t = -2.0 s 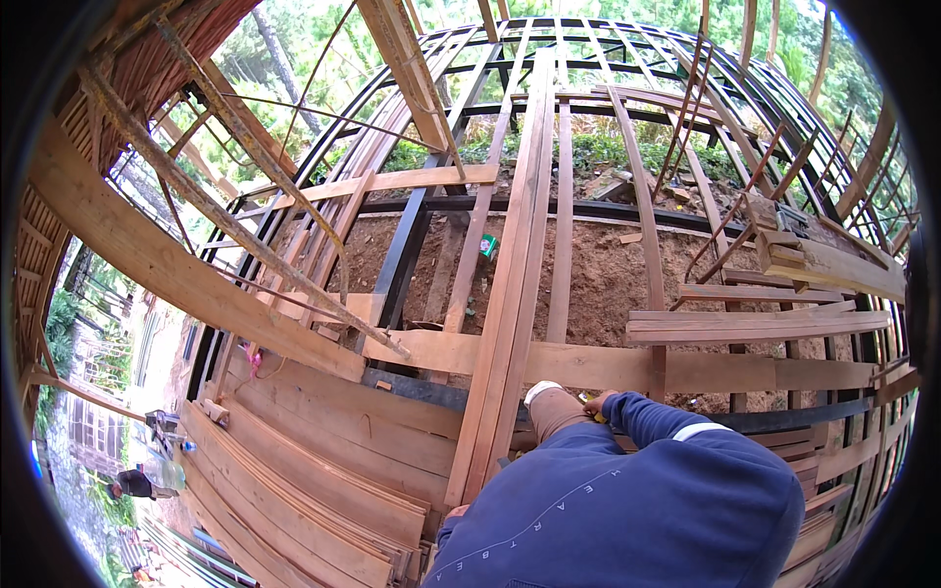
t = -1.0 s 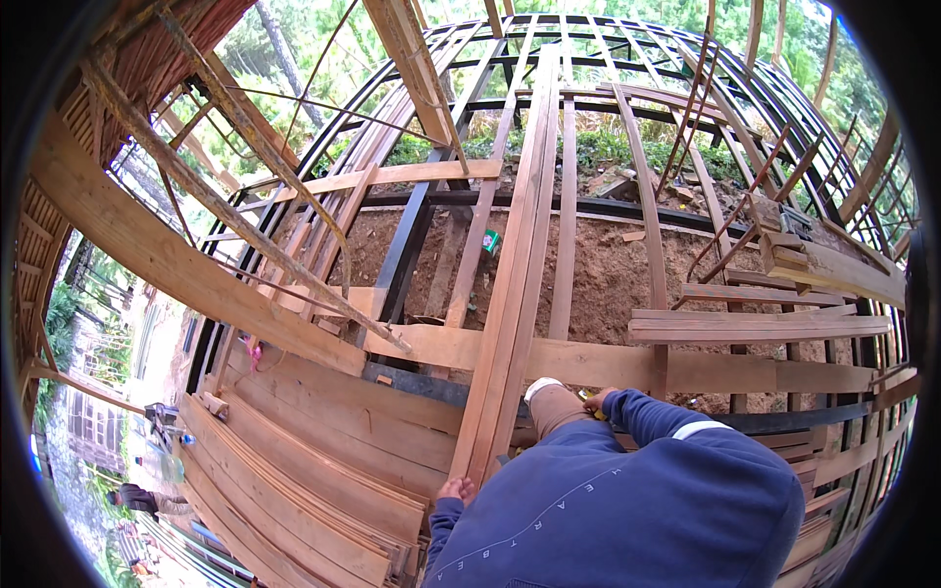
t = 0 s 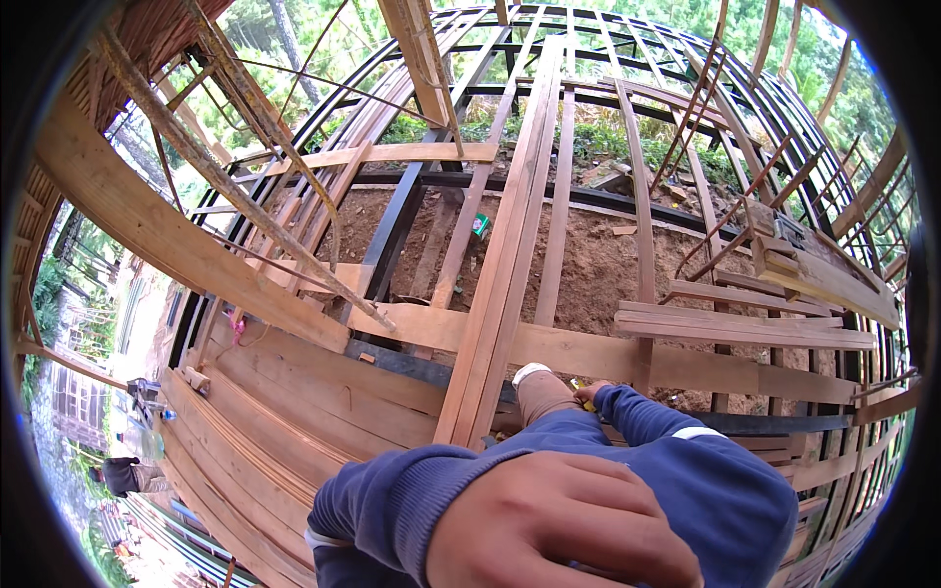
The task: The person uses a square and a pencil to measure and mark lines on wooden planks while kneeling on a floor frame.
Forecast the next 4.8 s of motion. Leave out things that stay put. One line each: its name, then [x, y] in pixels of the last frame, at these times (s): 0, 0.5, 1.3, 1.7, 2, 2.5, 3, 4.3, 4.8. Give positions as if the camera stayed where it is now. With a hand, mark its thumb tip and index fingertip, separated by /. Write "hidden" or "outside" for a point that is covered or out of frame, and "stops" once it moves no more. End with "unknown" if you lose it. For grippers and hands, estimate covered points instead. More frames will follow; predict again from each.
left hand: outside [450, 391]/[460, 378] [469, 475]/[469, 473] [458, 481]/[458, 480] [456, 483]/[457, 482] [457, 486]/[458, 485] [459, 483]/[460, 482] [458, 484]/[459, 484] [468, 481]/[471, 482]

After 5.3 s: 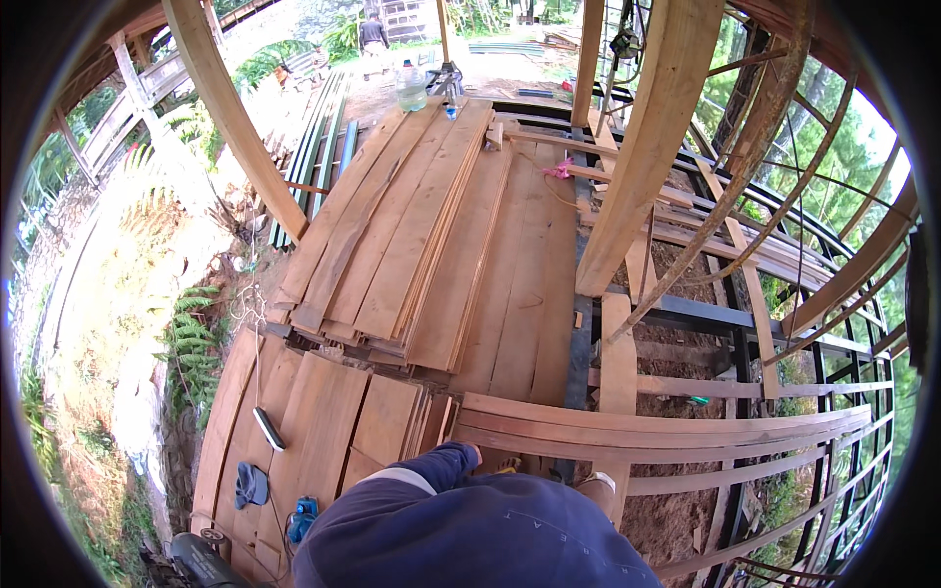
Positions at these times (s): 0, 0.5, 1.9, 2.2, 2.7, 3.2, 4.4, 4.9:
small yellow and black hand tool: [588, 543] [596, 539] [499, 558] [422, 490] [390, 546] [364, 549] hidden hidden
left hand: [475, 462]/[474, 463] [486, 455]/[484, 459] [631, 442]/[629, 443] [620, 448]/[617, 449] [585, 519]/[582, 517] outside outside [538, 568]/[539, 564]
right hand: [599, 516]/[600, 512] [587, 546]/[590, 541] [510, 554]/[490, 551] [433, 495]/[417, 485] [413, 542]/[393, 537] [370, 551]/[363, 547] [375, 582]/[367, 581] outside

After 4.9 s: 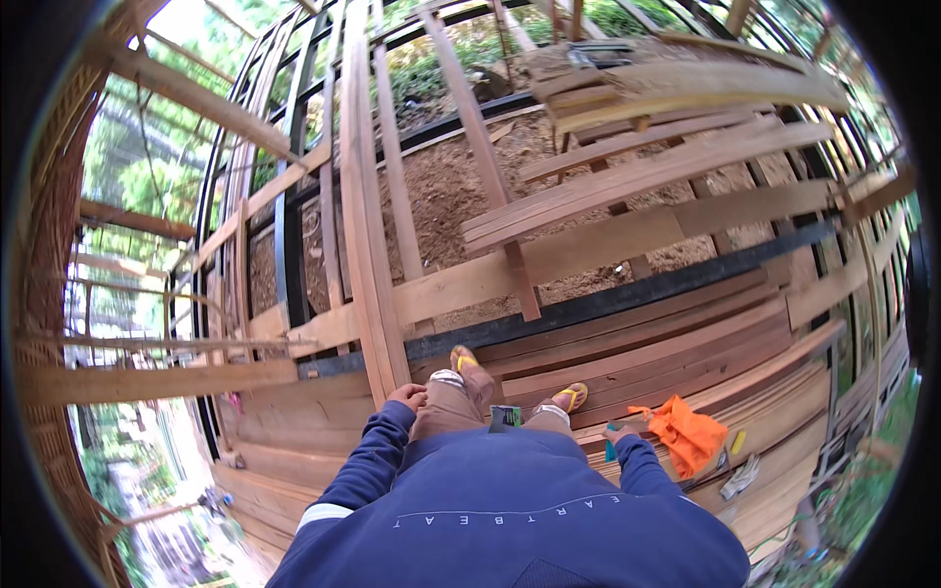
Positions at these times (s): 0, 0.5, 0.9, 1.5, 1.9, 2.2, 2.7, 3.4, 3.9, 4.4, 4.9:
steel try square with teal handle: [610, 442] [589, 328] [519, 277] [462, 189] [435, 147] [450, 153] [405, 89] [433, 84] [404, 38] [398, 13] outside
left hand: [425, 394]/[427, 390] [411, 425]/[413, 425] [327, 332]/[332, 331] [335, 323]/[344, 327] [307, 250]/[313, 253] [288, 188]/[291, 189] [239, 147]/[241, 149] [292, 133]/[295, 136] [299, 75]/[301, 77] [301, 64]/[304, 66] [315, 51]/[317, 54]
right hand: [606, 432]/[619, 435] [569, 322]/[586, 330] [508, 283]/[523, 286] [467, 182]/[474, 186] [452, 141]/[458, 142] [449, 150]/[459, 152] [413, 94]/[413, 95] [426, 85]/[430, 89] [404, 36]/[407, 38] [398, 8]/[401, 11] outside

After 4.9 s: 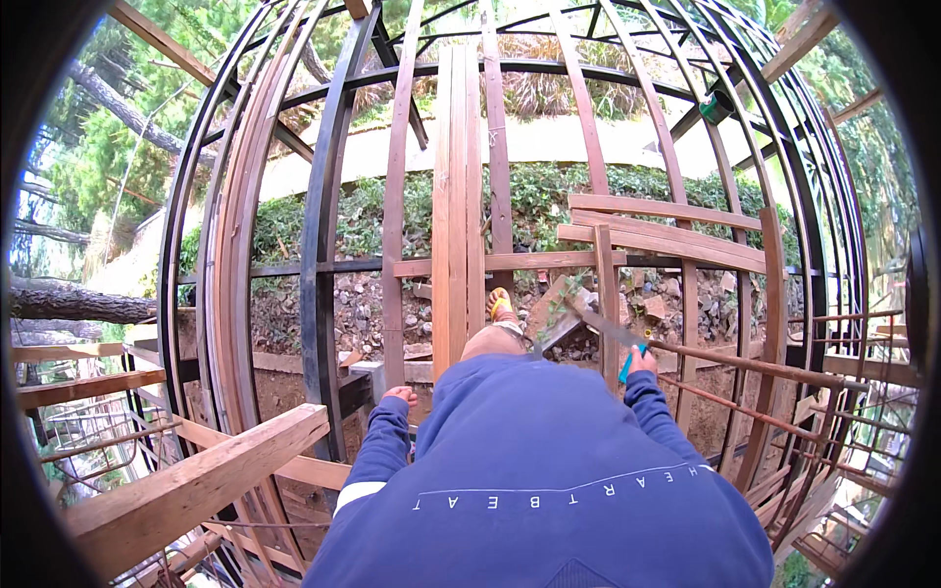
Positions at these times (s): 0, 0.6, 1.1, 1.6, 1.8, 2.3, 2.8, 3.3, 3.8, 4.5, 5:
steel try square with teal handle: [606, 326] [604, 250] [549, 158] [493, 160] [486, 166] [512, 162] [566, 154] [523, 114] [533, 119] [465, 125] [461, 122]
left hand: [412, 384]/[413, 383] [394, 316]/[397, 316] [423, 234]/[425, 235] [456, 223]/[452, 223] [459, 213]/[448, 207] [455, 204]/[439, 197] [447, 192]/[428, 193] [450, 189]/[430, 182] [469, 157]/[464, 160] [426, 134]/[422, 138] [431, 123]/[429, 126]
right hand: [636, 345]/[633, 354] [618, 261]/[623, 270] [580, 170]/[583, 175] [525, 163]/[526, 166] [518, 170]/[518, 170] [543, 173]/[543, 175] [593, 171]/[594, 171] [546, 126]/[546, 128] [558, 120]/[557, 124] [499, 122]/[497, 123] [488, 120]/[491, 123]

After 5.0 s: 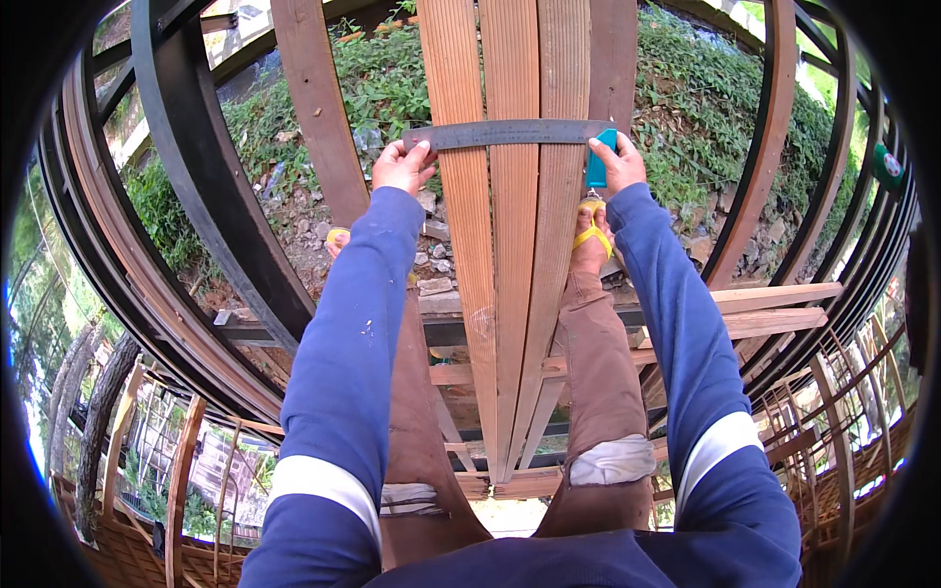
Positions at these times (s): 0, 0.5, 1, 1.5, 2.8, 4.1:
steel try square with teal handle: [515, 132] [513, 128] [511, 125] [514, 125] [510, 124] [464, 123]
left hand: [425, 142]/[419, 141] [422, 137]/[415, 137] [412, 135]/[398, 131] [536, 189]/[537, 136] [521, 183]/[532, 133] [528, 179]/[525, 133]
right hand: [594, 142]/[597, 138] [593, 134]/[596, 131] [591, 133]/[595, 130] [593, 133]/[596, 130] [598, 132]/[597, 129] [483, 110]/[481, 103]

